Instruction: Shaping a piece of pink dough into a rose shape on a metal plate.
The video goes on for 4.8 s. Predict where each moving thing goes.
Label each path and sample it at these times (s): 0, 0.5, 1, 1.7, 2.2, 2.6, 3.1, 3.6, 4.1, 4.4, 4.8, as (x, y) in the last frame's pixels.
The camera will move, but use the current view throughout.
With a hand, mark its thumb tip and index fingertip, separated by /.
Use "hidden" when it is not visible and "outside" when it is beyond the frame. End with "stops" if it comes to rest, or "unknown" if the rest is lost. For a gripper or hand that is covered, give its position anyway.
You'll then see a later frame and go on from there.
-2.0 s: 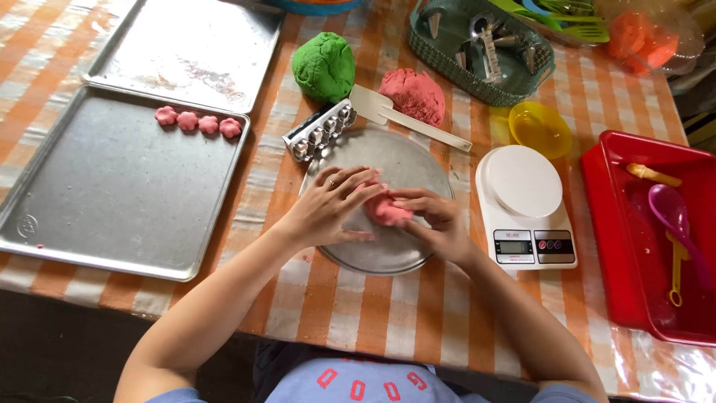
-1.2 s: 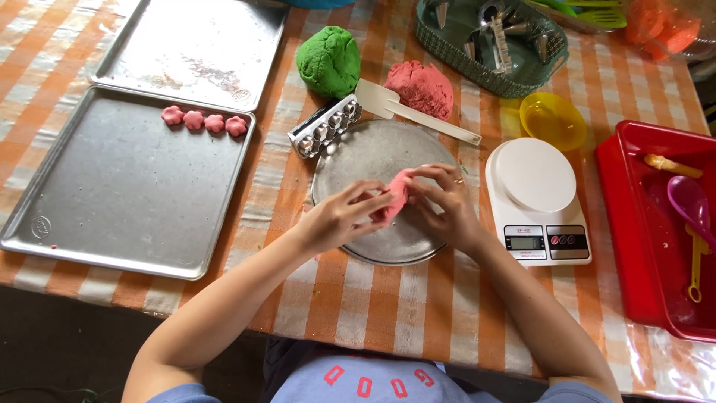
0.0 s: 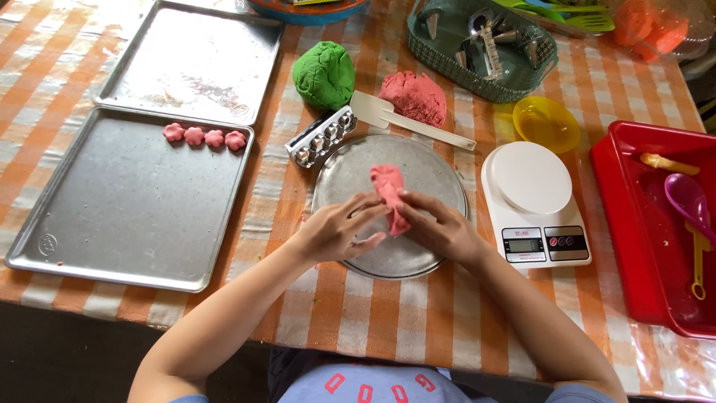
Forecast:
left hand: (383, 236)/(389, 212) (380, 234)/(381, 217) (376, 228)/(380, 205) (381, 227)/(377, 229) (378, 226)/(379, 222) (383, 217)/(381, 217) (382, 227)/(379, 221) (385, 227)/(378, 224) (380, 226)/(373, 204) (385, 226)/(372, 205) (383, 224)/(375, 216)
right hand: (403, 222)/(395, 205) (394, 229)/(388, 223) (396, 221)/(388, 214) (388, 230)/(383, 224) (394, 226)/(393, 180) (393, 231)/(390, 190) (383, 237)/(382, 216) (393, 227)/(387, 222) (387, 241)/(382, 217) (385, 222)/(383, 215) (399, 215)/(394, 209)

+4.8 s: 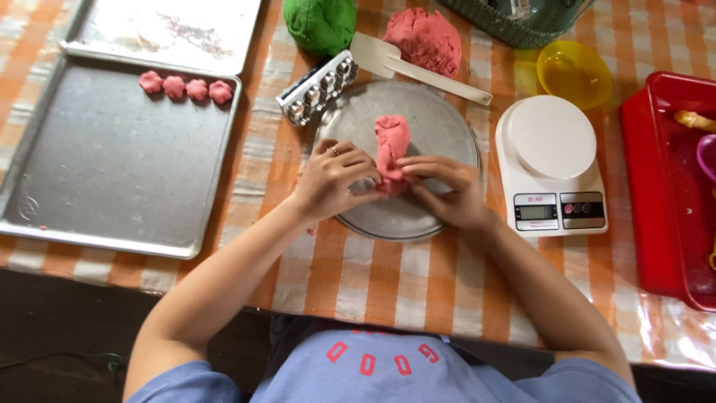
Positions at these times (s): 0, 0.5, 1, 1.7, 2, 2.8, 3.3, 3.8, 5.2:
small piece of pink dough: (392, 154) (397, 157) (402, 162) stops
round metal plate: (397, 160) (405, 171) stops
left hand: (386, 189)/(377, 181) (386, 188)/(385, 174) (396, 195)/(396, 185) (368, 222)/(368, 213) (369, 212)/(360, 192) (366, 186)/(362, 184) (393, 164)/(390, 170) (392, 166)/(392, 173) (398, 237)/(404, 218)
right hand: (404, 180)/(398, 173) (405, 194)/(408, 182) (396, 195)/(398, 186) (407, 194)/(409, 174) (409, 196)/(410, 176) (407, 200)/(409, 179) (405, 202)/(408, 181) (408, 200)/(412, 182) (412, 197)/(415, 178)

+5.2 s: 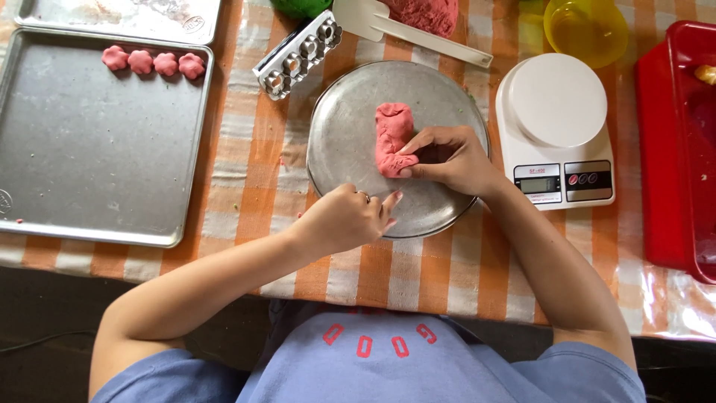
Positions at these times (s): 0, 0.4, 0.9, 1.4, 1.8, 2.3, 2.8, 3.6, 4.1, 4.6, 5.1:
round metal plate: (398, 149) (398, 149) (398, 149) (398, 149) (398, 149) (398, 149) (391, 145) (395, 155) (392, 175) (393, 182) (393, 182)
left hand: (389, 217)/(395, 196) (369, 159)/(385, 141) (382, 173)/(385, 164) (389, 168)/(392, 154) (384, 158)/(381, 147) (381, 152)/(383, 133) (388, 156)/(374, 138) (374, 151)/(373, 129) (392, 178)/(387, 145) (384, 166)/(382, 144) (396, 177)/(384, 110)
right hand: (403, 175)/(405, 153) (399, 179)/(401, 157) (399, 175)/(398, 154) (388, 180)/(393, 163) (390, 162)/(392, 144) (386, 171)/(394, 138) (398, 161)/(396, 144) (390, 165)/(390, 137) (394, 170)/(396, 144) (397, 157)/(397, 148) (395, 165)/(396, 140)

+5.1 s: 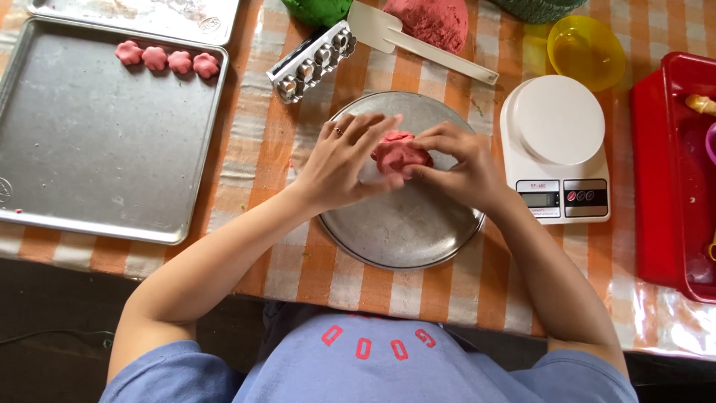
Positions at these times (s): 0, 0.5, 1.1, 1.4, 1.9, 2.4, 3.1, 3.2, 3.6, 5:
small piece of pink dough: (399, 154) (397, 148) (409, 129) (406, 139) (383, 164) (358, 157) (388, 173) stops
left hand: (407, 183)/(399, 118) (394, 169)/(391, 134) (387, 156)/(409, 115) (402, 176)/(403, 116) (372, 166)/(372, 178) (381, 157)/(371, 136) (395, 203)/(398, 150) (397, 206)/(402, 157) (403, 211)/(404, 156) (402, 204)/(387, 156)
right hand: (406, 171)/(408, 147) (394, 181)/(397, 135) (401, 162)/(427, 98) (404, 160)/(416, 140) (423, 159)/(402, 151) (412, 164)/(398, 138) (388, 191)/(395, 165) (386, 194)/(394, 176) (384, 188)/(397, 185) (389, 215)/(390, 149)

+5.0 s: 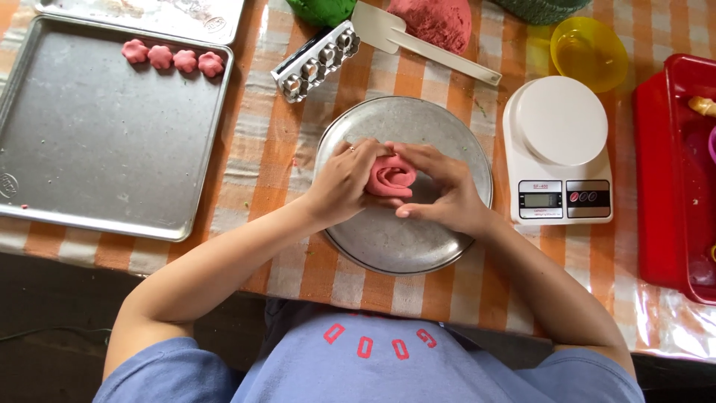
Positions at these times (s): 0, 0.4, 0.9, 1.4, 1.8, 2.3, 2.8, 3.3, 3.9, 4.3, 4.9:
small piece of pink dough: (390, 177) (388, 179) (401, 174) (398, 180) (385, 177) (385, 174) (402, 179) (403, 173) (392, 174) (391, 177) (398, 163)
left hand: (404, 203)/(390, 156) (403, 193)/(390, 158) (406, 200)/(401, 152) (401, 202)/(392, 160) (401, 201)/(381, 166) (402, 202)/(390, 162) (405, 204)/(396, 157) (401, 195)/(397, 149) (401, 198)/(397, 155) (401, 198)/(398, 156) (398, 182)/(402, 136)
right hand: (392, 214)/(393, 148) (392, 191)/(394, 155) (402, 182)/(411, 153) (411, 168)/(394, 163) (386, 178)/(384, 167) (381, 180)/(380, 163) (398, 175)/(394, 163) (434, 159)/(428, 118) (399, 178)/(401, 158) (396, 176)/(401, 166) (390, 191)/(412, 139)

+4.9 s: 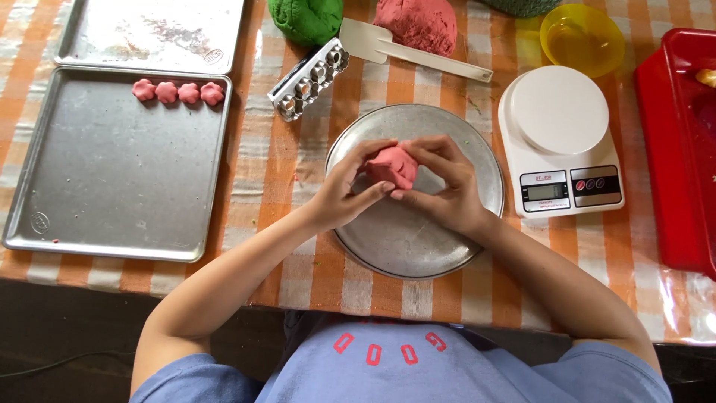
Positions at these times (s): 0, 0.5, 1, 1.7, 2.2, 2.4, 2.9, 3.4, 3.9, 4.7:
small piece of pink dough: (393, 168) (394, 176) (394, 174) (382, 177) (393, 173) (396, 181) (384, 179) (384, 180) (398, 170) (383, 177)
left hand: (394, 186)/(394, 142) (394, 189)/(395, 152) (399, 191)/(390, 127) (402, 202)/(401, 141) (399, 201)/(393, 144) (404, 207)/(405, 159) (399, 201)/(397, 148) (396, 203)/(398, 146) (395, 190)/(390, 147) (399, 194)/(393, 160)
right hand: (388, 196)/(403, 144) (392, 186)/(396, 157) (386, 188)/(385, 159) (380, 189)/(372, 174) (391, 207)/(393, 144) (391, 199)/(391, 165) (389, 184)/(384, 173) (382, 188)/(374, 181) (393, 199)/(398, 141) (385, 182)/(385, 176)

